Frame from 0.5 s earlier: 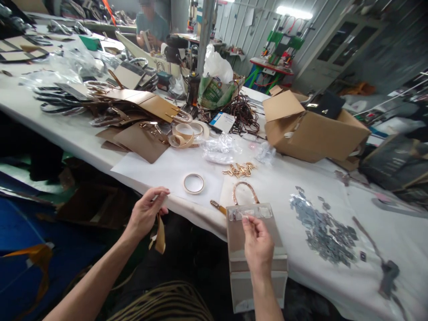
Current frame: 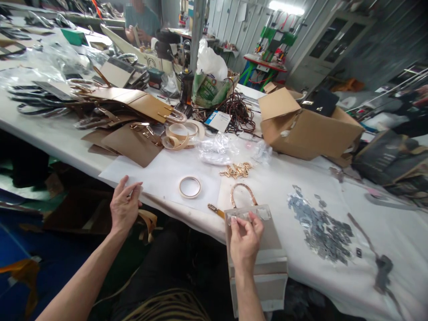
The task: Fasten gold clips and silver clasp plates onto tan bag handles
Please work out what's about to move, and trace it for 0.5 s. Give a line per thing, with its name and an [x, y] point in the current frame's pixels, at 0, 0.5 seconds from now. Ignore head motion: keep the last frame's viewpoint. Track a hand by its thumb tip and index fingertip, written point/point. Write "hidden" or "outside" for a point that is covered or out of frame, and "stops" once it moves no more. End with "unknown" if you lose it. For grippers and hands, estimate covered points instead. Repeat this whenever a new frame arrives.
left hand: [141, 188]/[140, 184] [143, 184]/[131, 174]

